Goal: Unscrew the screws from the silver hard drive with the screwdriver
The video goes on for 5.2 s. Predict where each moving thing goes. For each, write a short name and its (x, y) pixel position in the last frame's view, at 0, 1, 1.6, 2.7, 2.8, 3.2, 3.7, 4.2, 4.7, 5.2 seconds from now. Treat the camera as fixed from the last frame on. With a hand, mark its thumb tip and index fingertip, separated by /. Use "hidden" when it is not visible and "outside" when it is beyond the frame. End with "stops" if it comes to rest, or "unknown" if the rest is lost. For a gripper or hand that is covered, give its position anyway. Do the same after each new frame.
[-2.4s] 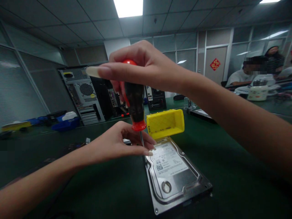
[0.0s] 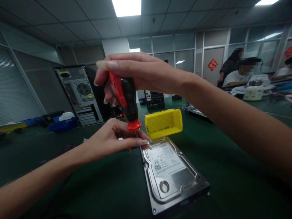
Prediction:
red and black screwdriver: (130, 107) (134, 107) (129, 110) (130, 109) (130, 109) (125, 111) (132, 109) (129, 110) (184, 40) (183, 128)
left hand: (147, 145)/(150, 142) (147, 145)/(156, 143) (145, 145)/(152, 145) (145, 156)/(148, 152) (146, 156)/(148, 153) (145, 155)/(149, 153) (147, 156)/(151, 153) (146, 155)/(151, 153) (152, 159)/(158, 137) outside/(204, 168)
right hand: (108, 69)/(100, 86) (92, 63)/(133, 80) (116, 66)/(95, 77) (82, 68)/(114, 89) (80, 63)/(112, 90) (105, 66)/(77, 71) (94, 73)/(110, 91) (95, 79)/(104, 97) unknown

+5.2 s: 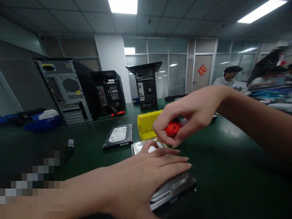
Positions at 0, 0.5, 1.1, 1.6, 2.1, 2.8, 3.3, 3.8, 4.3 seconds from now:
red and black screwdriver: (174, 128) (193, 158) (187, 175) (187, 176) (177, 143) (169, 125) (167, 132) stops
silver hard drive: (162, 172) (151, 173) (148, 173) (149, 172) (146, 170) (150, 169) stops
small metal screw: hidden (194, 189) hidden hidden hidden (160, 149) (161, 156) (157, 152) hidden
left hand: outside/(192, 166) (162, 208)/(185, 175) (158, 206)/(175, 179) (158, 206)/(175, 182) (167, 195)/(177, 171) (161, 153)/(161, 157) (159, 158)/(162, 160) (154, 156)/(155, 163) (161, 154)/(163, 157)
right hand: (181, 150)/(177, 149) (210, 188)/(200, 181) (196, 190)/(190, 181) (197, 189)/(191, 179) (181, 170)/(176, 167) (168, 152)/(161, 147) (166, 162)/(161, 156) (161, 157)/(159, 153) (166, 157)/(163, 153)

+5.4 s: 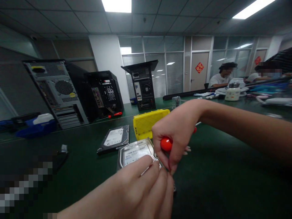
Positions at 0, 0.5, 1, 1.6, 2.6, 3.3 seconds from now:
red and black screwdriver: (169, 142) (167, 139) (170, 128) (173, 123) (174, 122) (189, 100)
small metal screw: hidden hidden (163, 160) (158, 153) (159, 155) hidden
left hand: (166, 186)/(169, 177) (165, 186)/(169, 180) (161, 190)/(171, 183) (155, 189)/(170, 185) (163, 193)/(173, 186) (168, 183)/(174, 183)
right hand: (180, 180)/(169, 170) (176, 178)/(167, 165) (169, 162)/(162, 158) (170, 153)/(159, 151) (171, 155)/(159, 153) unknown

